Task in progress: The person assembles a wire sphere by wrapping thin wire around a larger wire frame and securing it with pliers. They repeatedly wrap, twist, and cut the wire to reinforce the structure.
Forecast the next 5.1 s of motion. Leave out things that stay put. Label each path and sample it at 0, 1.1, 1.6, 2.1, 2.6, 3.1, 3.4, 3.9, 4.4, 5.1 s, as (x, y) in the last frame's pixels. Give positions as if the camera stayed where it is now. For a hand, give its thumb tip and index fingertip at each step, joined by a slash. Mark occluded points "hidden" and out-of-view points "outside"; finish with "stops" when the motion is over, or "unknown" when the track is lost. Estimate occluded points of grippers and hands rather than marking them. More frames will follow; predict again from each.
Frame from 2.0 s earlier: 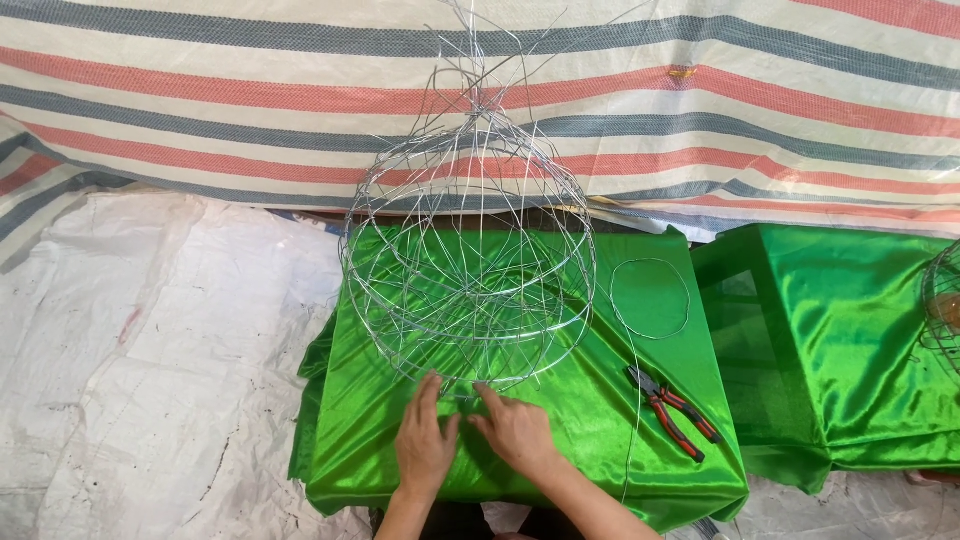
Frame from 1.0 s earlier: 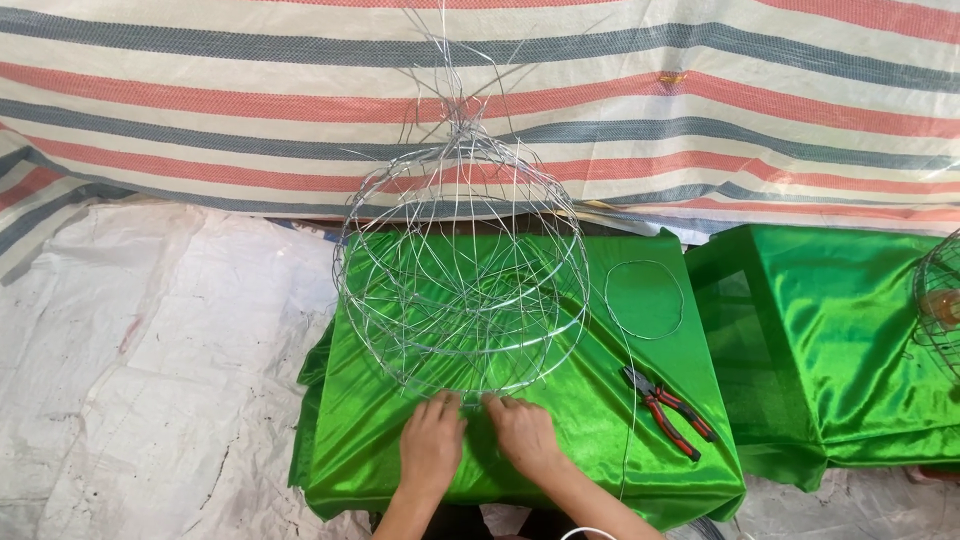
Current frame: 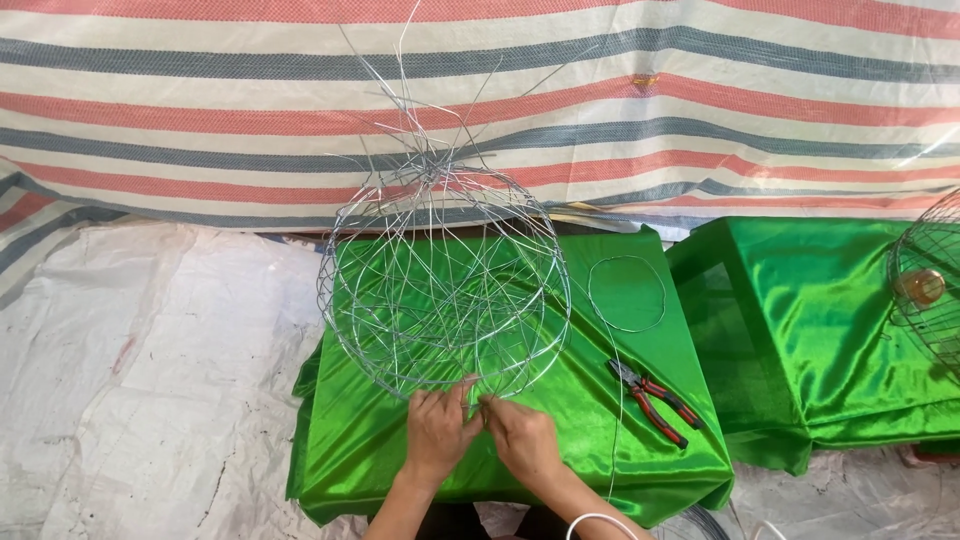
silver wire sphere frame: (444, 279) (439, 278) (436, 283) (437, 285) (441, 286) (442, 284) (439, 282) (434, 282) (431, 285) (423, 292)
left hand: (488, 406)/(473, 377) (474, 408)/(456, 387) (491, 400)/(450, 389) (476, 391)/(452, 402) (482, 393)/(465, 386) (474, 393)/(464, 398) (471, 393)/(461, 398) (474, 383)/(456, 399) (475, 377)/(451, 399) (428, 445)/(418, 425)
right hand: (487, 409)/(480, 404) (503, 367)/(498, 354) (493, 368)/(496, 375) (483, 373)/(482, 385) (489, 379)/(488, 375) (486, 388)/(481, 384) (483, 384)/(474, 384) (492, 432)/(483, 424) (470, 409)/(471, 403) (457, 420)/(450, 422)

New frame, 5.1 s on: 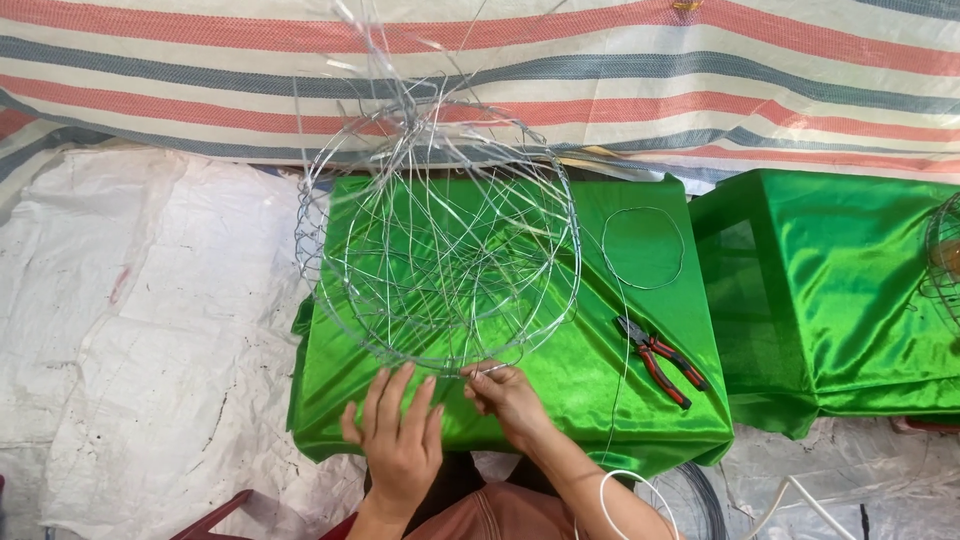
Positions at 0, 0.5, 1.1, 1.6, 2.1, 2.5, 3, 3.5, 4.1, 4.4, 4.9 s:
silver wire sphere frame: (438, 240) (448, 238) (465, 185) (458, 198) (461, 192) (454, 190) (457, 190) (452, 189) stops
left hand: (442, 403)/(432, 382) (451, 377)/(449, 363) (460, 354)/(446, 340) (475, 361)/(465, 351) (454, 359)/(435, 335) (468, 356)/(462, 317) (466, 359)/(459, 317) (430, 346)/(435, 330) (468, 361)/(459, 342) (477, 362)/(458, 345) (481, 362)/(458, 354)
right hand: (470, 375)/(462, 377) (486, 390)/(480, 380) (500, 324)/(495, 319) (494, 333)/(485, 340) (491, 335)/(481, 341) (478, 340)/(481, 343) (483, 343)/(484, 344) (482, 337)/(479, 337) (481, 332)/(484, 333) stops

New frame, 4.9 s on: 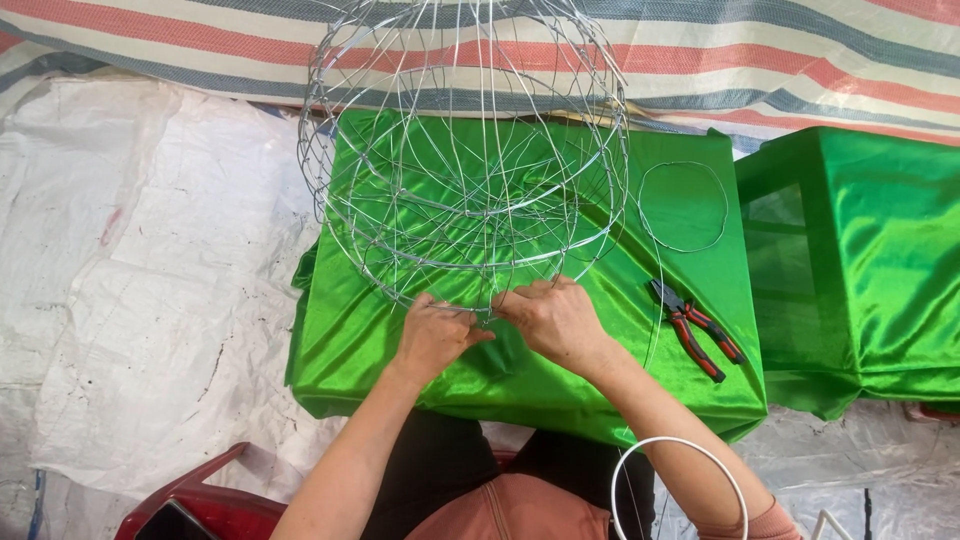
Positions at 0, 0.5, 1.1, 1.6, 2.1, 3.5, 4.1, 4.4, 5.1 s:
left hand: (491, 340)/(468, 330) (465, 341)/(456, 319) (511, 298)/(494, 295) (472, 309)/(463, 288) (480, 279)/(486, 256) (481, 289)/(482, 293) (483, 294)/(477, 304) (485, 294)/(486, 293) (467, 290)/(487, 261)
right hand: (496, 309)/(506, 312) (497, 313)/(501, 308) (501, 309)/(511, 320) (493, 318)/(501, 323) (496, 318)/(508, 328) (494, 281)/(495, 288) (499, 286)/(497, 293) (494, 283)/(497, 290) (498, 294)/(496, 267)

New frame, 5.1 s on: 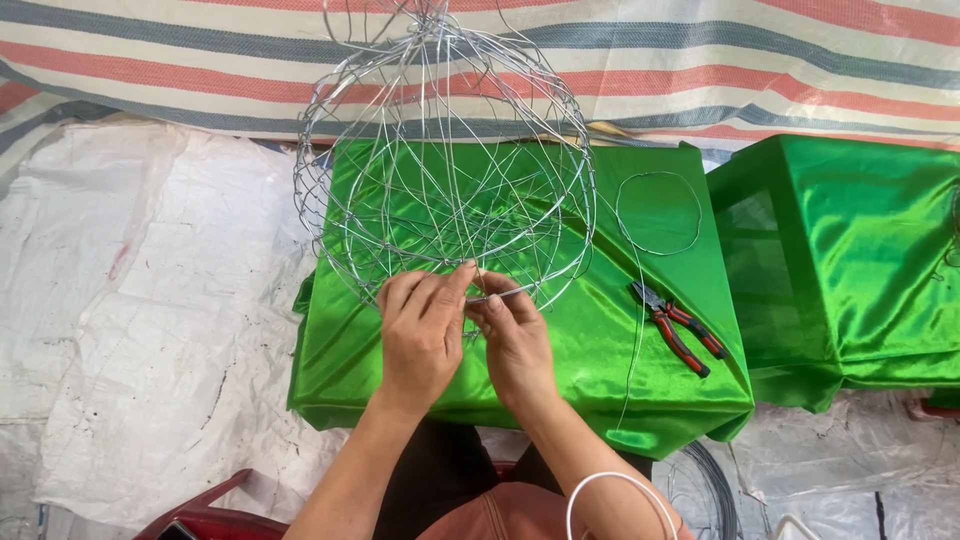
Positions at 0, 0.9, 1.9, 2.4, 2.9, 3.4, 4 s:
left hand: (459, 292)/(476, 264) (494, 272)/(490, 246) (476, 251)/(420, 183) (500, 282)/(487, 243) (499, 285)/(490, 279) stops
right hand: (490, 299)/(487, 275) (480, 300)/(478, 310) (482, 295)/(467, 299) (543, 230)/(547, 191) (462, 192)/(477, 162) (480, 193)/(512, 215) (479, 204)/(494, 210)

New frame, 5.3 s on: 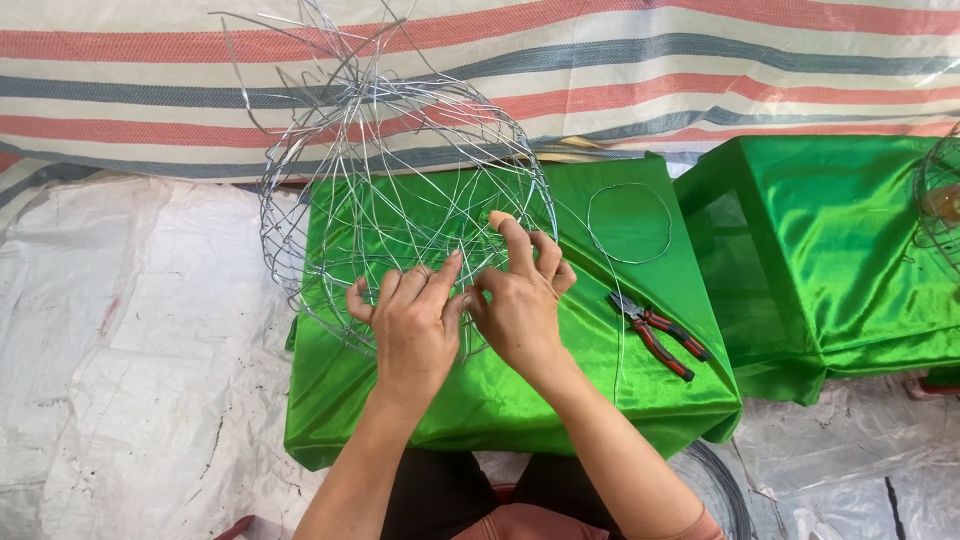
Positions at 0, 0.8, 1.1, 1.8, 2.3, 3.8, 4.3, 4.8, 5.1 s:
silver wire sphere frame: (411, 218) (414, 221) (413, 223) (398, 253) (387, 268) (411, 264) (412, 276) (406, 284) (405, 275)
red and black pliers: (650, 326) (650, 326) (650, 326) (650, 326) (650, 326) (643, 362) (702, 397) (473, 431) (468, 421)
left hand: (470, 295)/(457, 259) (469, 303)/(466, 282) (460, 303)/(457, 281) (463, 347)/(460, 326) (457, 364)/(452, 373) (405, 334)/(423, 293) (456, 344)/(449, 335) (452, 347)/(435, 348) (450, 339)/(432, 340)
right hand: (470, 293)/(483, 291) (493, 399)/(508, 409) (492, 374)/(490, 338) (500, 386)/(491, 417) (428, 262)/(427, 308) (639, 386)/(653, 375) (702, 443)/(691, 408) (509, 503)/(489, 480) (506, 489)/(475, 468)

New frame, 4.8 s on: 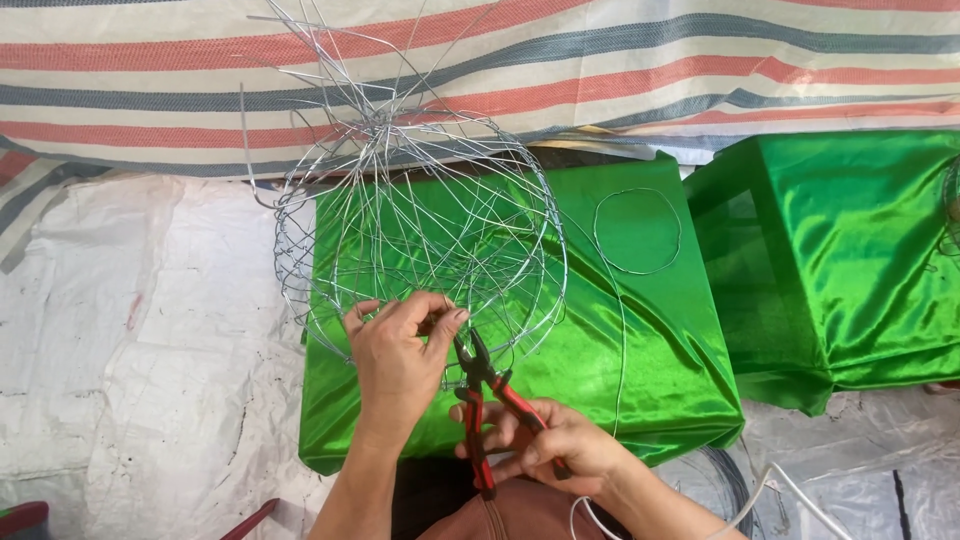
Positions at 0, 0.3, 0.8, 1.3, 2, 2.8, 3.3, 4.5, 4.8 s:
silver wire sphere frame: (422, 252) (420, 243) (421, 224) (425, 223) (418, 216) (422, 206) (424, 191) stops
red and black pliers: (490, 397) (486, 388) (488, 380) (497, 372) (647, 344) (644, 311) stops
left hand: (468, 316)/(452, 316) (467, 308)/(448, 308) (468, 299)/(453, 309) (472, 291)/(461, 278) (452, 272)/(380, 203) (442, 211)/(432, 215) (450, 190)/(456, 185) (453, 209)/(438, 206) (441, 187)/(445, 177)
right hand: (526, 466)/(507, 444) (523, 453)/(493, 432) (508, 444)/(494, 421) (520, 436)/(498, 412) (633, 370)/(646, 360) (432, 253)/(436, 240) (444, 242)/(437, 226) (440, 254)/(433, 236) (441, 251)/(431, 227)

